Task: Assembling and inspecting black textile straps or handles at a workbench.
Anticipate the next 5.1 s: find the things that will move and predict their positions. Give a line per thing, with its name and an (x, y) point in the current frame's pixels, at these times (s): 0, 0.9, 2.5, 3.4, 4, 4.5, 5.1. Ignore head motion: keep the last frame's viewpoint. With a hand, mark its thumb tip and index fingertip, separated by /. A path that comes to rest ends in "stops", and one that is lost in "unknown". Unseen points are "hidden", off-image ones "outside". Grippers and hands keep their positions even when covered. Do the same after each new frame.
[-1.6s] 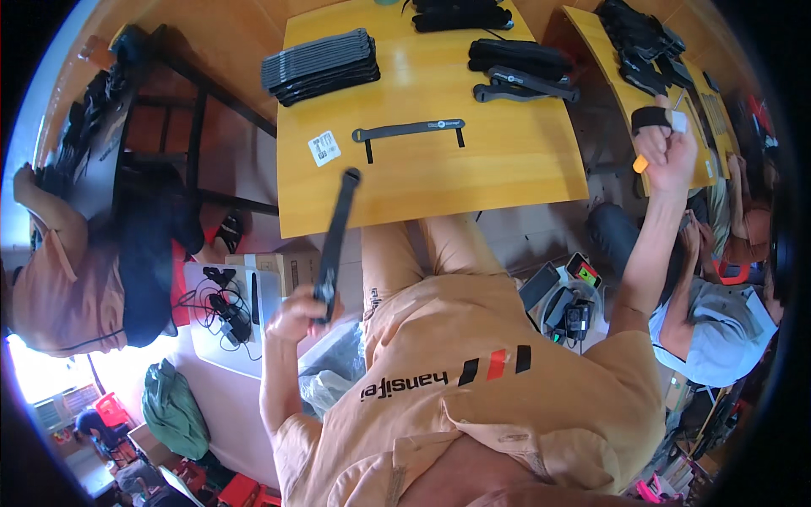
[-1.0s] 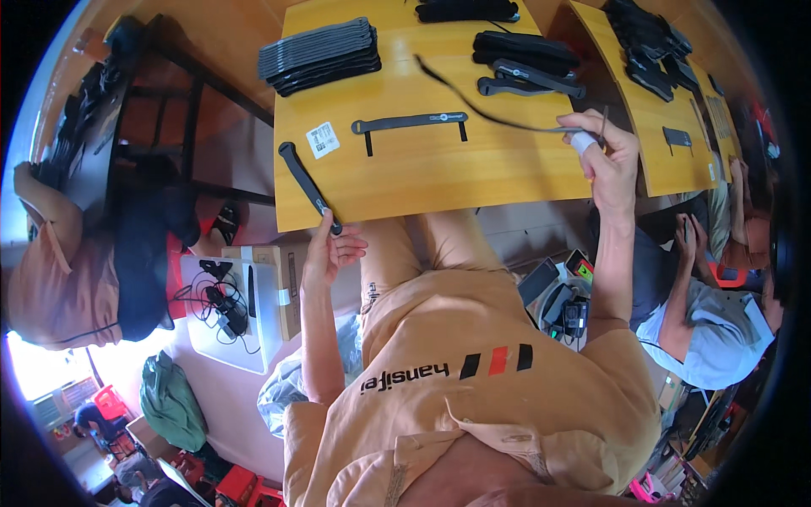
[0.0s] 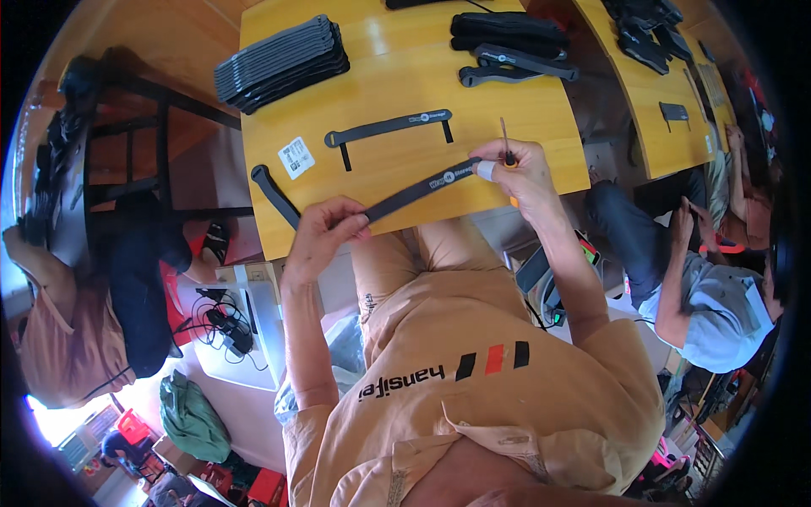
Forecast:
black strap with white logo: (408, 195) (390, 136) (389, 132) stops
awl with orange handle: (509, 158) (479, 119) (478, 118) (476, 117) (472, 115) (466, 114) (462, 106)
left hand: (365, 218)/(367, 214) (336, 149)/(332, 147) (335, 147)/(331, 147) (333, 147)/(328, 148) (333, 146)/(329, 147) (334, 144)/(329, 146) (332, 139)/(324, 141)
right hand: (478, 168)/(474, 157) (457, 123)/(455, 117) (457, 121)/(459, 117) (458, 121)/(460, 119) (458, 121)/(460, 120) (456, 118)/(459, 117) (456, 111)/(453, 109)

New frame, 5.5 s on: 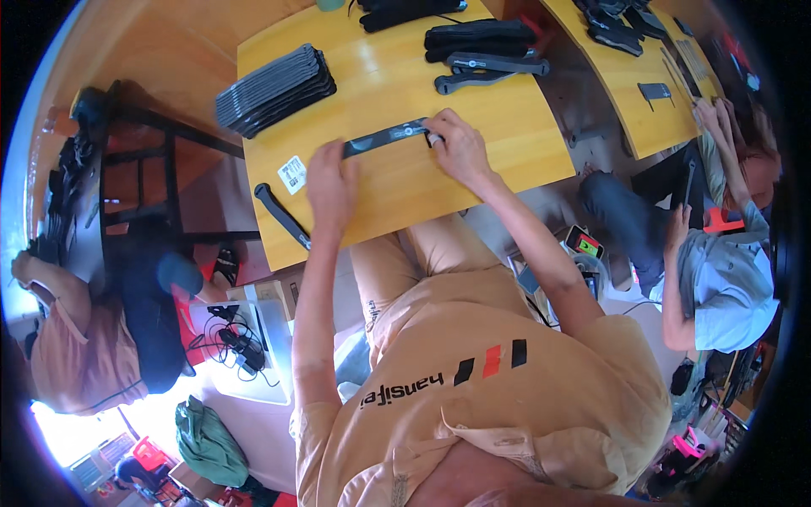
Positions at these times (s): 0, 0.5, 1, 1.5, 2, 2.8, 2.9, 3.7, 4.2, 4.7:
bundle of black straps: (288, 222) (288, 222) (288, 222) (288, 222) (289, 238) (302, 221) (301, 221) (292, 229) (289, 225) (271, 238)
awl with orange handle: (431, 137) (441, 134) (451, 132) (461, 130) (457, 141) hidden hidden hidden hidden hidden
left hand: (354, 161)/(340, 144) (403, 172)/(383, 135) (374, 179)/(338, 149) (294, 212)/(266, 214) (310, 229)/(307, 230) (317, 225)/(335, 212) (311, 228)/(333, 214) (316, 234)/(331, 217) (322, 228)/(332, 212) (342, 227)/(329, 216)
right hand: (441, 135)/(431, 123) (428, 146)/(415, 128) (448, 144)/(435, 124) (462, 130)/(458, 116) (446, 147)/(442, 132) (413, 225)/(387, 202) (419, 234)/(384, 208) (426, 246)/(365, 232) (420, 248)/(367, 227) (422, 239)/(373, 219)

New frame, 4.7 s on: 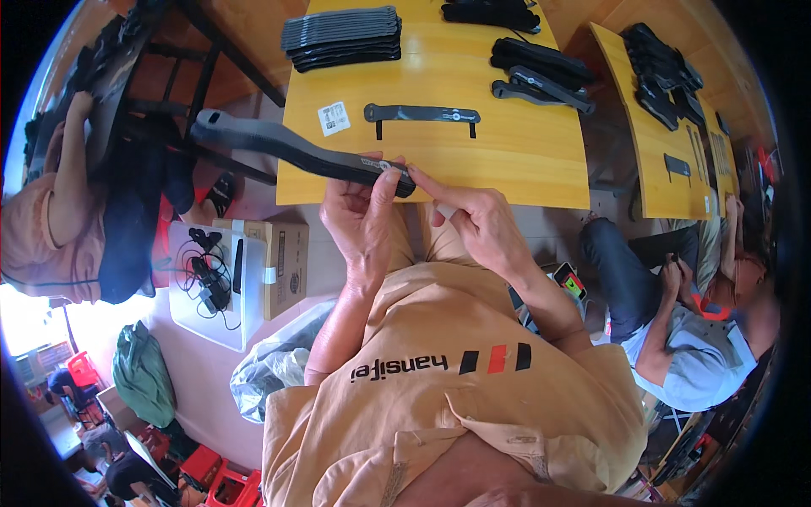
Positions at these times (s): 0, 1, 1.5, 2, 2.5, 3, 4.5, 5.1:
bundle of black straps: (310, 156) (314, 165) (314, 159) (323, 154) (329, 153) (332, 157) (321, 167) (310, 189)
left hand: (388, 169)/(375, 156) (397, 176)/(389, 161) (386, 176)/(387, 166) (395, 175)/(393, 163) (398, 174)/(394, 163) (409, 187)/(409, 187) (406, 179)/(406, 180) (400, 185)/(394, 172)

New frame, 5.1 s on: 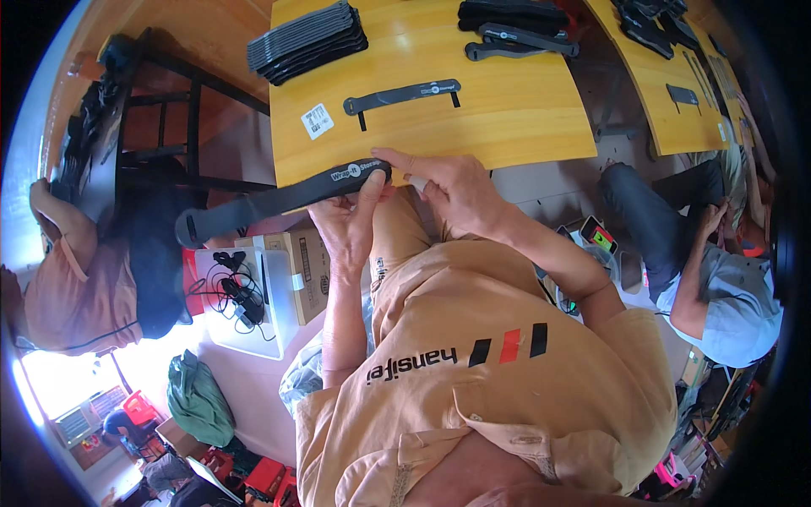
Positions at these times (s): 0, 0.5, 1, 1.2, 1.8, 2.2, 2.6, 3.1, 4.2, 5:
bundle of black straps: (289, 198) (288, 187) (310, 165) (315, 168) (321, 161) (339, 150) (375, 148) (390, 155) (408, 183) (305, 218)
awl with orange handle: hidden hidden hidden hidden hidden (438, 180) (449, 186) (465, 195) (470, 216) (642, 92)
left hand: (378, 172)/(371, 161) (365, 172)/(370, 167) (367, 170)/(381, 176) (377, 174)/(386, 179) (380, 175)/(386, 184) (393, 183)/(397, 193) (413, 199)/(416, 209) (425, 203)/(434, 212) (430, 228)/(435, 245) (301, 263)/(312, 274)
right hand: (429, 179)/(385, 150) (418, 175)/(375, 153) (427, 181)/(386, 158) (428, 179)/(390, 158) (416, 197)/(387, 179) (420, 198)/(420, 194) (435, 215)/(427, 223) (444, 203)/(451, 222) (444, 222)/(458, 231) (628, 76)/(636, 93)

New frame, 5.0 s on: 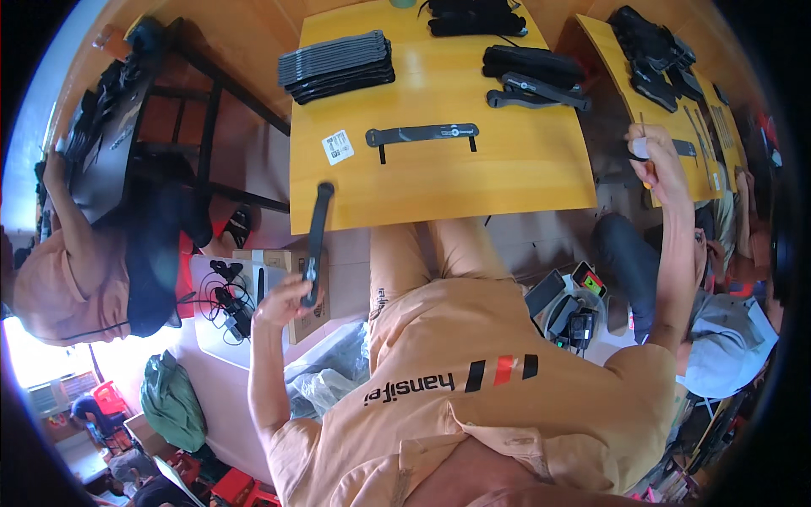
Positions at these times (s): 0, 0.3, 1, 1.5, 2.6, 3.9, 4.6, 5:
bundle of black straps: (316, 243) (322, 187) stops
black strap with white logo: (632, 152) (544, 142) (454, 211) (417, 204) (421, 132) stops
awl with orange handle: (645, 152) (609, 167) (557, 195) (518, 215) (499, 144) stops
left hand: (308, 287)/(317, 299) (330, 211)/(338, 235) (466, 226)/(488, 240) (433, 198)/(445, 193) (368, 151)/(367, 150) stops
right hand: (634, 137)/(639, 153) (597, 165)/(604, 164) (515, 213)/(514, 206) (492, 210)/(488, 198) (476, 143)/(478, 139) stops

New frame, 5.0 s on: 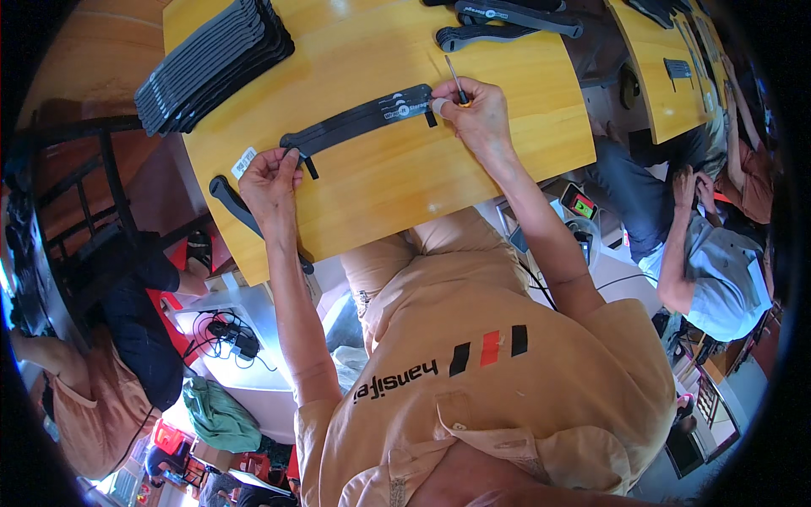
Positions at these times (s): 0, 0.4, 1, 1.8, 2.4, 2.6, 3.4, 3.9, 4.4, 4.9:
bundle of black straps: (251, 221) (251, 221) (251, 221) (251, 221) (264, 227) (258, 261) (298, 265) (294, 270) (277, 284) (291, 330)
black strap with white logo: (357, 125) (358, 126) (358, 127) (354, 145) (352, 173) stops
awl with orange handle: (463, 96) (462, 96) (457, 94) (444, 84) (471, 91) (479, 149) hidden hidden hidden hidden
left hand: (293, 151)/(290, 153) (292, 150)/(290, 153) (292, 147)/(289, 150) (288, 142)/(279, 149) (274, 227)/(260, 232) (270, 245)/(268, 244) (313, 266)/(333, 242) (321, 269)/(336, 242) (370, 277)/(350, 247) (399, 281)/(367, 261)
right hand: (434, 101)/(436, 94) (434, 100)/(436, 94) (435, 101)/(435, 95) (431, 92)/(430, 89) (447, 78)/(441, 82) (450, 133)/(440, 131) (438, 274)/(404, 247) (451, 281)/(398, 279) (474, 266)/(411, 263) (452, 261)/(409, 240)

